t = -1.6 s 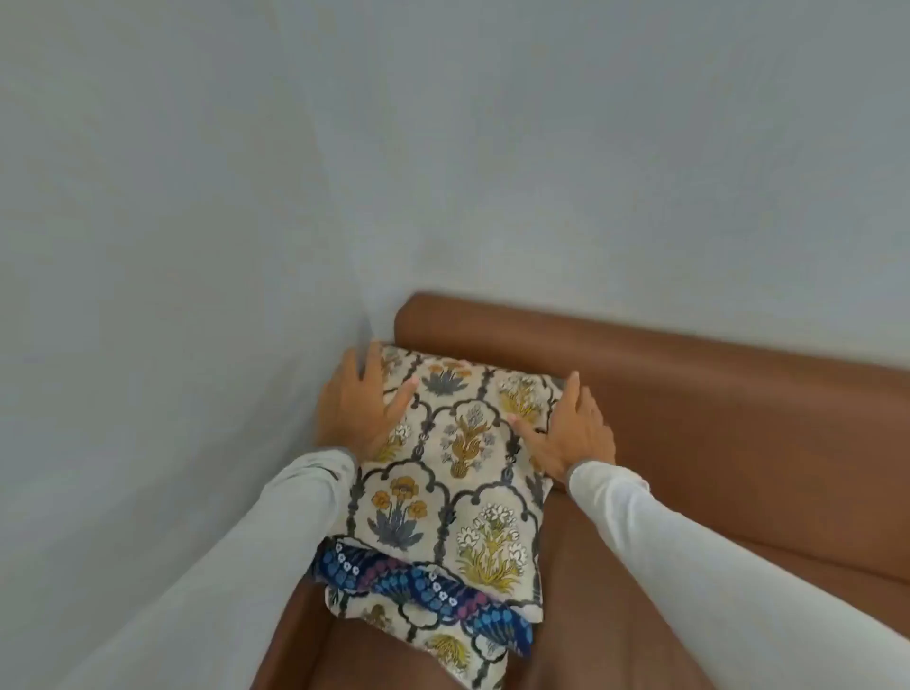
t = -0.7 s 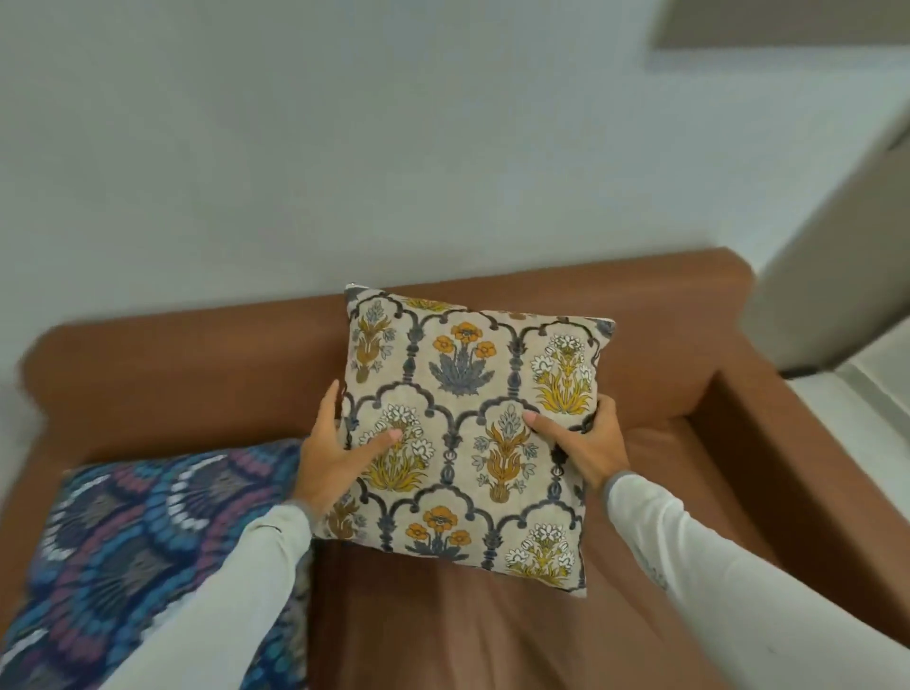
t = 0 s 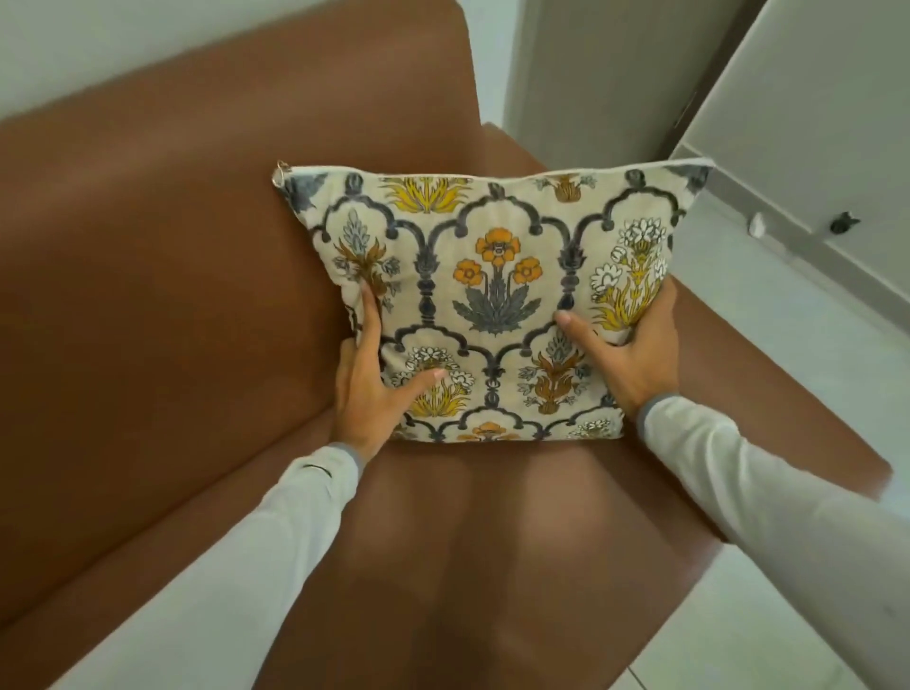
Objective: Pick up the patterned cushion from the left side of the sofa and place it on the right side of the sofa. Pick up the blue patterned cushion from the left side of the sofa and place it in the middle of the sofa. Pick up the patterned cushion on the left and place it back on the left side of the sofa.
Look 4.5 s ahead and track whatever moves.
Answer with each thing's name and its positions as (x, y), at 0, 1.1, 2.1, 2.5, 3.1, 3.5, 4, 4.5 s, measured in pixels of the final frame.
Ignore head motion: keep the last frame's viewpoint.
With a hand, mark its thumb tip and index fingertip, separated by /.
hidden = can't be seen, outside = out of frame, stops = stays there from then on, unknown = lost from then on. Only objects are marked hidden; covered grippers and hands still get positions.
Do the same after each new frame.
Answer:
cream floral cushion: (498, 306) (523, 312) stops
blue patterned cushion: outside outside outside outside (15, 640) (64, 579) (102, 538) (102, 538)
left hand: (446, 371)/(364, 285) (447, 297)/(415, 224) outside outside outside outside outside outside
right hand: (557, 318)/(635, 264) (520, 277)/(570, 195) outside outside outside/(109, 461) (14, 627)/(119, 455) outside outside

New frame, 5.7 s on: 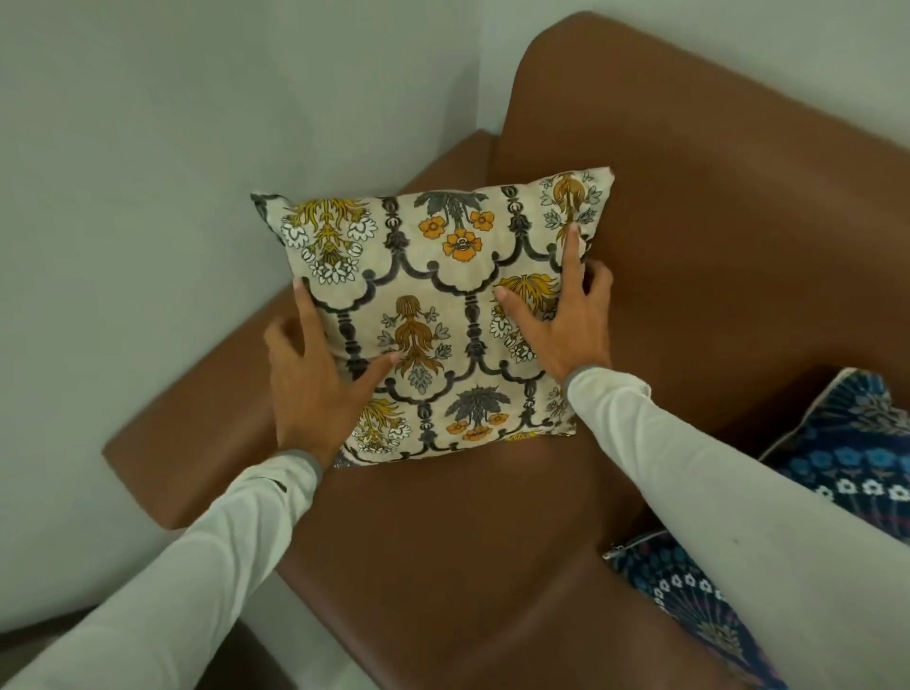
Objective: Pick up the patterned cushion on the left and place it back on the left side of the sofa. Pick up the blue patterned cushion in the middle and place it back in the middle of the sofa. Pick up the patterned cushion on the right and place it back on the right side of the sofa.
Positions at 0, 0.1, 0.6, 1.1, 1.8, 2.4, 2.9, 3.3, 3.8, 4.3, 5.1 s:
blue patterned cushion: (810, 519) (810, 519) (810, 519) (810, 519) (822, 554) (843, 546) (841, 532) stops
left hand: (402, 354)/(297, 279) (404, 336)/(311, 259) (415, 269)/(382, 207) (615, 342)/(606, 253) outside/(832, 456) outside/(832, 439) outside outside outside outside outside
right hand: (497, 289)/(572, 225) (502, 291)/(587, 222) (461, 260)/(501, 189) (686, 350)/(760, 274) outside outside outside unknown

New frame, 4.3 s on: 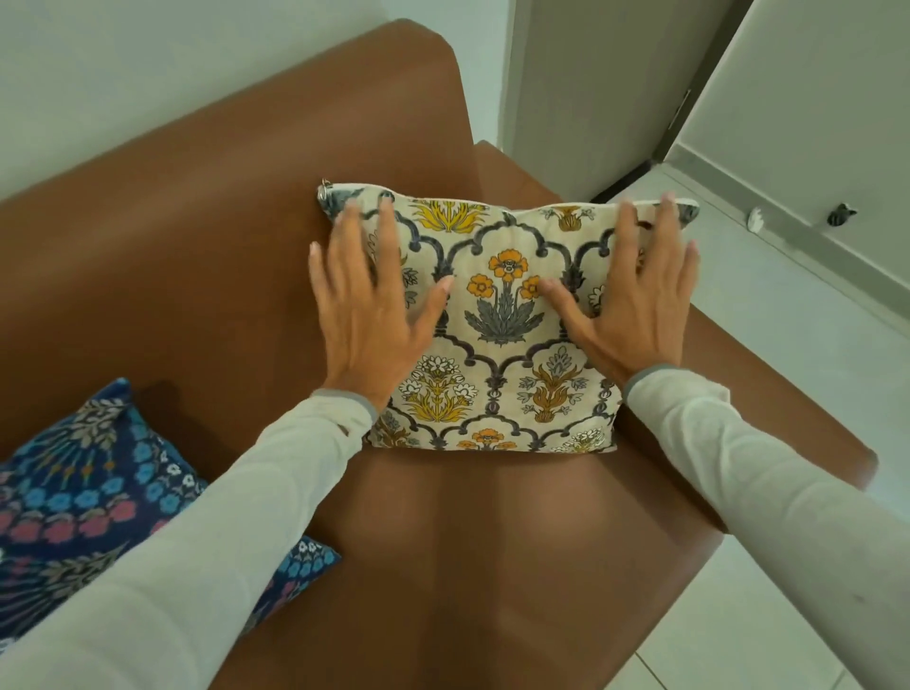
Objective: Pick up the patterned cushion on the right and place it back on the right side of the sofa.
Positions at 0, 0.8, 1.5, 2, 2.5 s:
left hand: (446, 268)/(376, 200) outside unknown
right hand: (544, 269)/(631, 196) outside outside outside outside

